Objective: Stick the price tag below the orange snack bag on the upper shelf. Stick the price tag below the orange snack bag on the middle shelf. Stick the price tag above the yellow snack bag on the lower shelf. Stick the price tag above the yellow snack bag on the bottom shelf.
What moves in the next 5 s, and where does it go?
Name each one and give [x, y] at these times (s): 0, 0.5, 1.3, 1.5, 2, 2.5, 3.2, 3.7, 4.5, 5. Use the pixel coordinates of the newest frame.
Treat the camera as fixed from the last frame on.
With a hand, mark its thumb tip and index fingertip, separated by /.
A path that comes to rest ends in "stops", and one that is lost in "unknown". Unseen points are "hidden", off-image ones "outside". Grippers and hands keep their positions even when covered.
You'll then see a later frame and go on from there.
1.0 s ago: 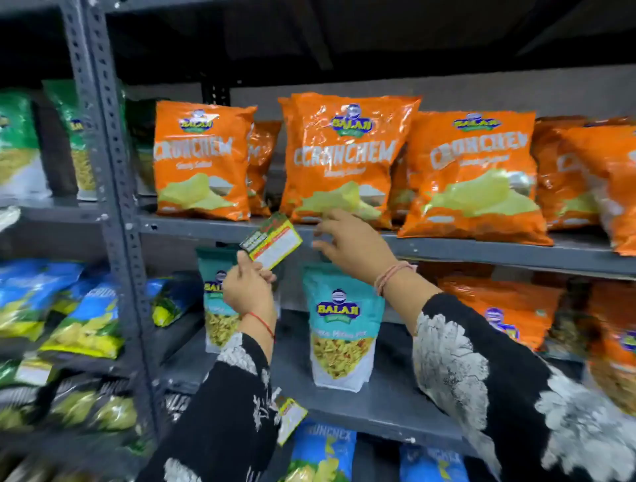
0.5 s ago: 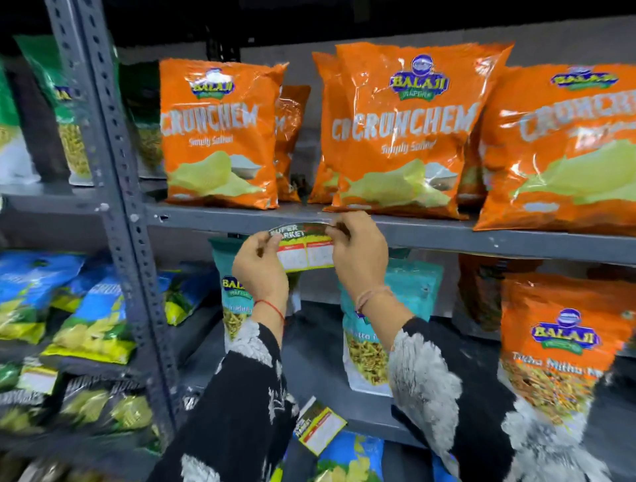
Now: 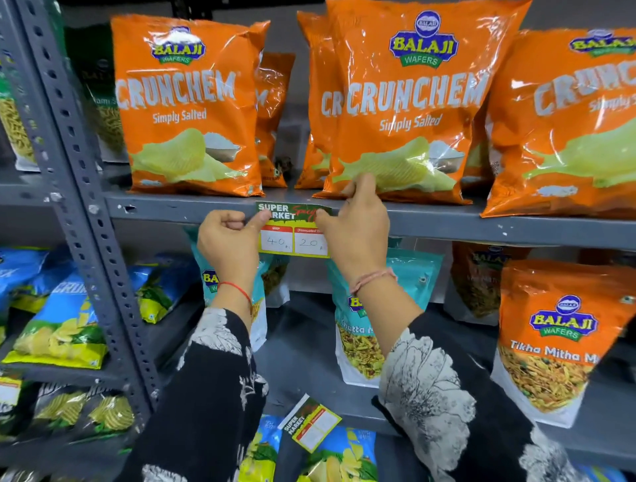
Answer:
yellow supermarket price tag: [309, 422] [309, 422] [309, 422] [309, 422] [309, 422] [309, 422] [301, 429] [312, 429] [382, 450] hidden
left hand: [266, 206]/[248, 216] [396, 293]/[394, 294] outside outside outside [305, 462]/[301, 469] [289, 427]/[286, 423] [280, 414]/[266, 424] outside outside
right hand: [320, 208]/[342, 198] [544, 285]/[562, 267] outside outside outside [398, 430]/[385, 419] [335, 440]/[324, 430] [338, 410]/[351, 398] outside outside

